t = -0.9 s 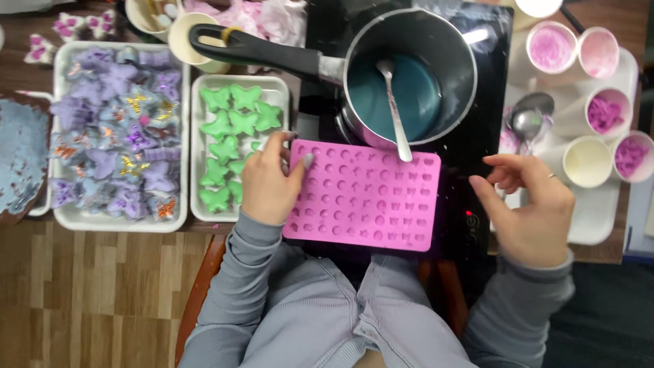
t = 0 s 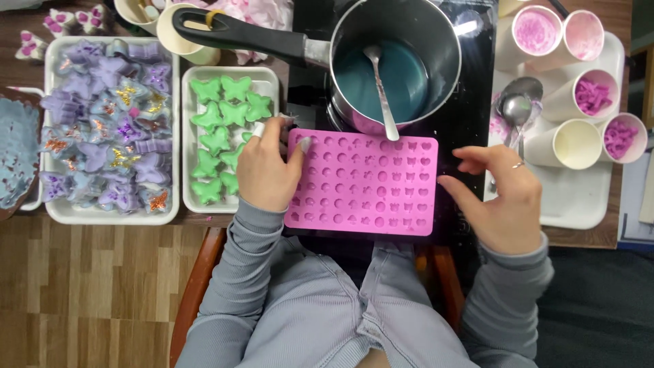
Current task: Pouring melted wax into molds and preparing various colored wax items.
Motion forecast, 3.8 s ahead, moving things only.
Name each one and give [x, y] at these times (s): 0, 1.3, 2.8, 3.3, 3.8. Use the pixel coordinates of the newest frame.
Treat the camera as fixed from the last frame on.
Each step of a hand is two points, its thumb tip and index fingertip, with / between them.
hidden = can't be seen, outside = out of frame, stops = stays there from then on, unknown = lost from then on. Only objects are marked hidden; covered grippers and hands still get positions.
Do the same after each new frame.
small smooth-handled metal spoon: [382, 94] [453, 91] [393, 102] [507, 119] [558, 154]
left hand: [306, 142]/[289, 122] [308, 131]/[294, 112] [395, 188]/[404, 139] [505, 240]/[548, 201] [539, 239]/[580, 205]
right hand: [443, 179]/[462, 153] [465, 90]/[460, 87] [428, 150]/[443, 147] [528, 217]/[548, 227] [562, 217]/[568, 226]

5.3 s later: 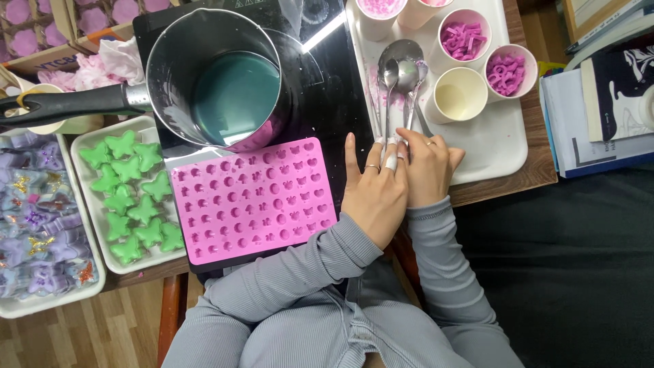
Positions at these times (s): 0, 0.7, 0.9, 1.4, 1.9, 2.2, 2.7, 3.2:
round metal spoon with textured handle: [410, 112] [412, 108] [416, 107] [420, 103] [329, 93] [270, 114] [280, 109] [292, 115]
left hand: [395, 176]/[395, 142] [388, 173]/[384, 146] [387, 171]/[383, 145] [384, 170]/[379, 140] [332, 188]/[319, 136] [280, 192]/[263, 154] [252, 193]/[236, 165] [253, 197]/[235, 169]
right hand: [399, 144]/[399, 131] [408, 129]/[417, 112] [409, 126]/[418, 113] [415, 125]/[422, 118] [356, 127]/[357, 112] [294, 128]/[297, 112] [301, 110]/[301, 102] [309, 111]/[315, 104]

